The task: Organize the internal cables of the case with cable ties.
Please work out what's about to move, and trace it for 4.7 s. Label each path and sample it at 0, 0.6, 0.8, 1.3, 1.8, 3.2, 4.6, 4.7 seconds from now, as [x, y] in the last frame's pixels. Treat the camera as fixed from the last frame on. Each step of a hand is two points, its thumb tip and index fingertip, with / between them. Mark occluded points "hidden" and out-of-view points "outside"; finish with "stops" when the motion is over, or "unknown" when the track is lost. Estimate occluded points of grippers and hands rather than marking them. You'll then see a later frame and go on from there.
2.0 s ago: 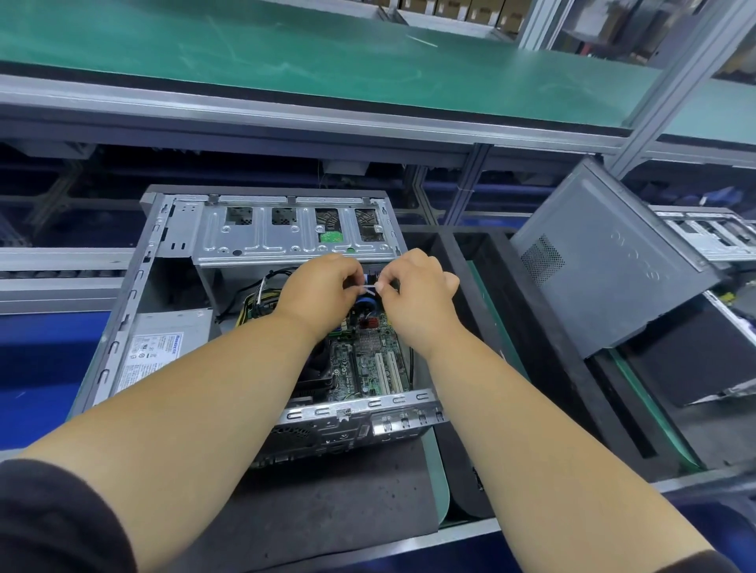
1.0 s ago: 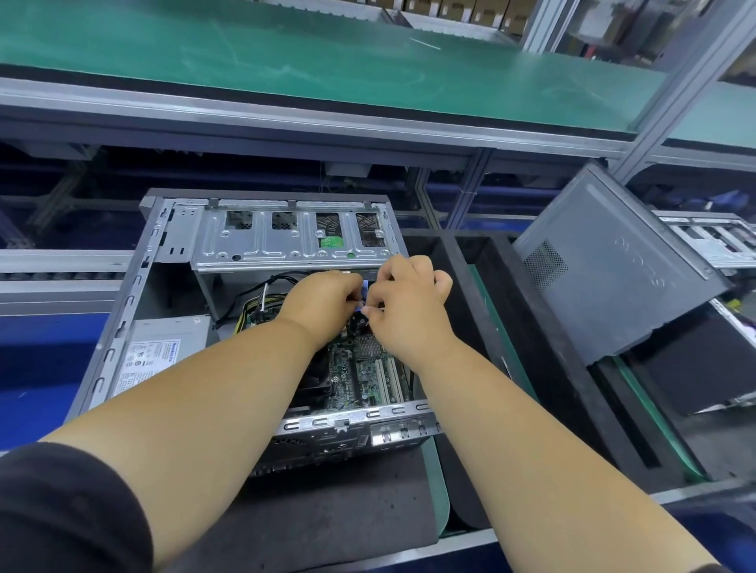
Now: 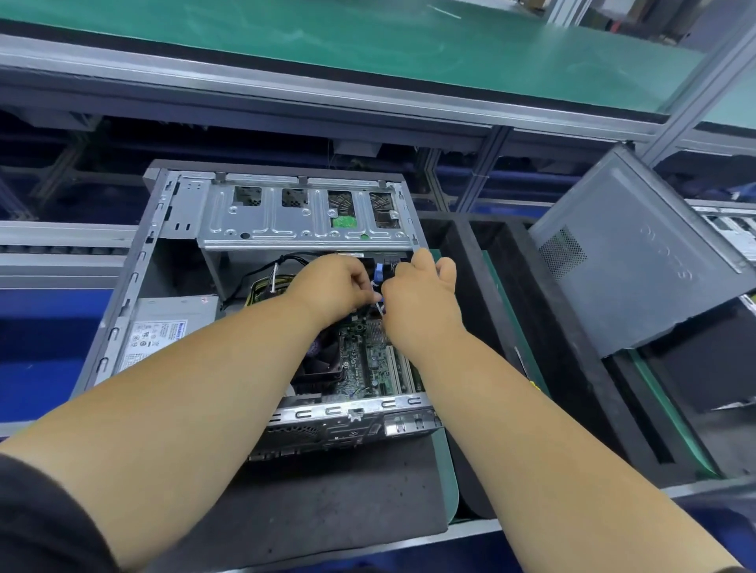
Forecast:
white cable tie: [379, 307] [360, 309] [357, 315] [357, 315] [357, 315] hidden hidden hidden
left hand: [377, 297]/[365, 295] [337, 259]/[321, 270] [299, 258]/[284, 268] [249, 287]/[249, 293] [241, 300]/[224, 311] [264, 271]/[281, 257] unknown
right hand: [401, 305]/[399, 313] [384, 267]/[379, 277] [376, 246]/[369, 218] [345, 232]/[344, 225] [346, 266]/[344, 222] [290, 305]/[308, 323] unknown

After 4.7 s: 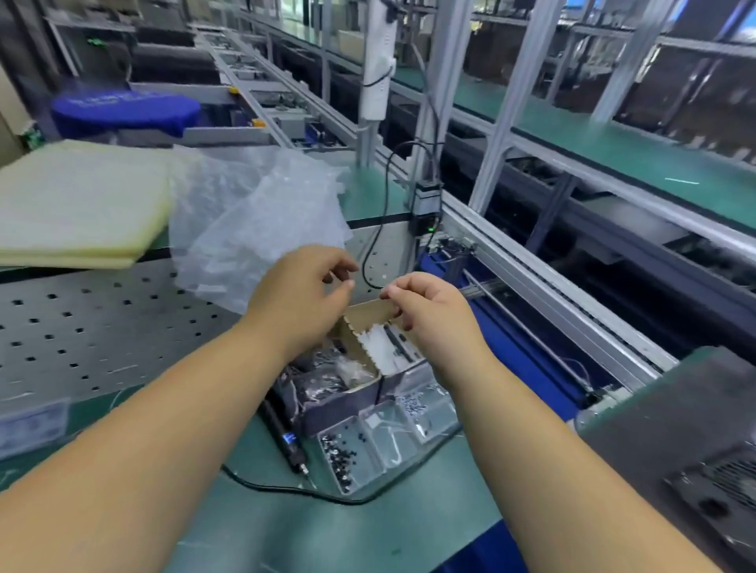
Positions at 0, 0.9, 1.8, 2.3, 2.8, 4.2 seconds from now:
translucent bubble wrap bag: [272, 225] [313, 152] [516, 321] outside outside outside
left hand: [349, 281]/[357, 271] [333, 222]/[314, 215] [522, 315]/[518, 288] outside outside outside
right hand: [390, 289]/[380, 298] [366, 251]/[363, 254] [547, 339]/[544, 324] outside outside outside

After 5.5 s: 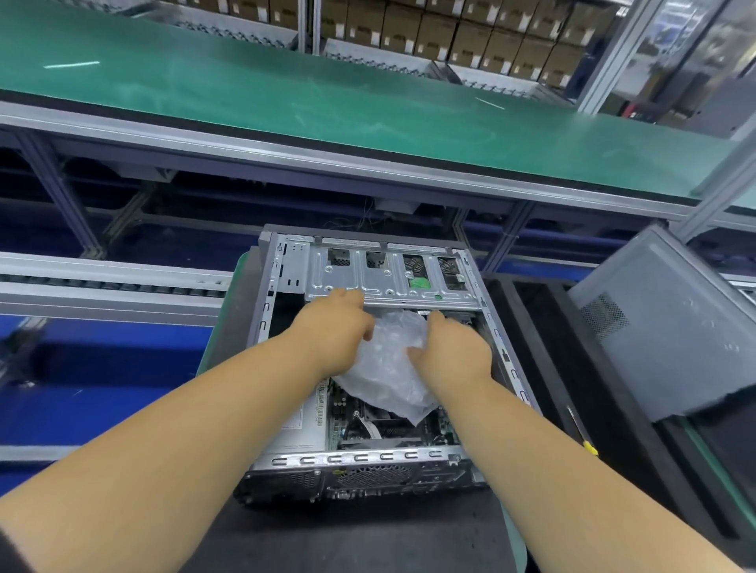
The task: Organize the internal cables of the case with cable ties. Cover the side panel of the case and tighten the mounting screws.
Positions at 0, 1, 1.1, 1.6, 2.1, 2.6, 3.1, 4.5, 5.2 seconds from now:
gray case side panel: [669, 321] [669, 321] [669, 321] [669, 321] [669, 321] [669, 321] [683, 326] [638, 261] [534, 249]
translucent bubble wrap bag: [387, 364] [386, 367] [387, 365] [381, 367] [413, 366] stops
left hand: [348, 342]/[370, 331] [377, 375]/[354, 313] [378, 372]/[352, 313] [368, 368]/[362, 333] [425, 343]/[432, 315] [592, 369]/[606, 360] [691, 373]/[708, 370] outside/[740, 257] [601, 267]/[628, 262]
right hand: [415, 344]/[432, 331] [383, 395]/[391, 327] [385, 392]/[393, 324] [382, 381]/[387, 326] [444, 332]/[432, 320] [665, 338]/[653, 334] outside outside [669, 304]/[649, 292]

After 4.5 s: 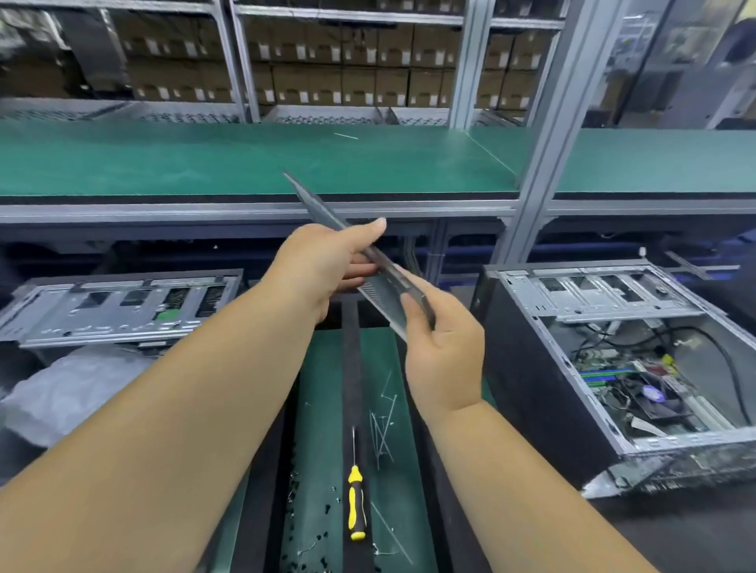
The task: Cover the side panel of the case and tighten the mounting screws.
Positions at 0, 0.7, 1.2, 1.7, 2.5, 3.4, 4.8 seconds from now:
gray case side panel: [369, 262] [267, 264] [148, 318] [134, 365] [155, 365] [157, 364] [134, 359]
left hand: [383, 226]/[369, 243] [129, 273]/[140, 265] outside outside outside outside outside
right hand: [411, 296]/[399, 270] [314, 302]/[336, 292] [179, 338]/[247, 342] [121, 392]/[199, 388] [127, 381]/[197, 349] [109, 399]/[194, 351] [83, 512]/[148, 425]

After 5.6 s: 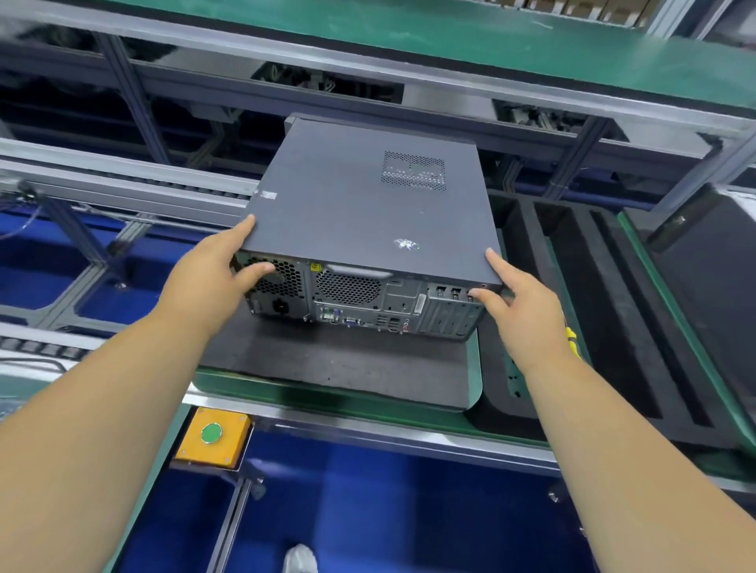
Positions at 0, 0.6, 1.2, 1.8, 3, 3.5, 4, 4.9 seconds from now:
gray case side panel: [378, 198] [377, 203] [380, 214] [377, 219] [363, 227] [381, 231] [378, 230] [373, 231]
left hand: [267, 265]/[245, 215] [321, 270]/[320, 200] [343, 269]/[326, 203] [369, 279]/[371, 198] [371, 283]/[370, 202] [267, 214]/[245, 199] [265, 210]/[264, 230] [264, 205]/[266, 221]
right hand: [473, 293]/[491, 251] [393, 283]/[426, 207] [495, 252]/[478, 244] [481, 234]/[493, 215] [421, 291]/[437, 206] [305, 368]/[346, 359] [349, 265]/[371, 262] [319, 331]/[351, 324]

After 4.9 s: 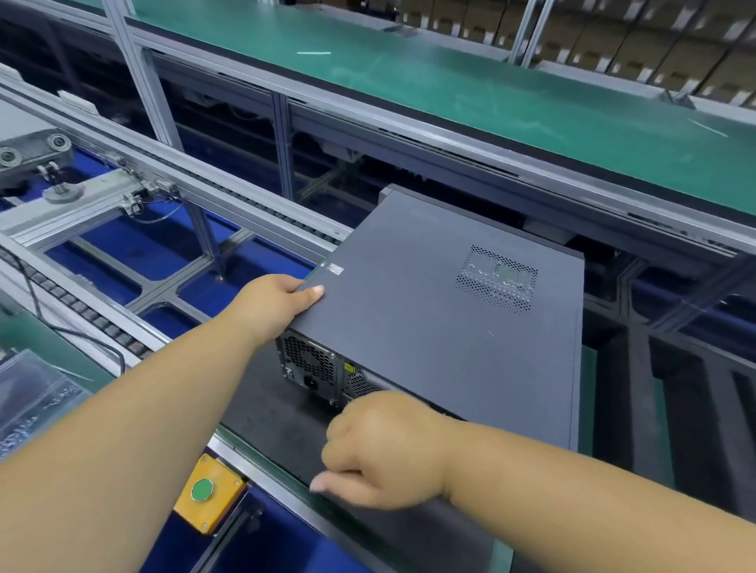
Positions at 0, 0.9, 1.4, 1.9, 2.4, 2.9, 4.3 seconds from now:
gray case side panel: [443, 310] [440, 291] [413, 283] [418, 293] stops
yellow and black screwdriver: outside outside outside [676, 558] [647, 560] outside outside
left hand: [321, 285]/[320, 298] [344, 358]/[357, 303] [521, 430]/[546, 410] [625, 445]/[644, 429] [640, 557]/[688, 570] [532, 520]/[572, 525] [528, 522]/[554, 533]
right hand: [313, 468]/[356, 464] [483, 433]/[476, 375] [670, 539]/[687, 548] [675, 570]/outside [639, 551]/[650, 560] outside [618, 567]/[625, 569]

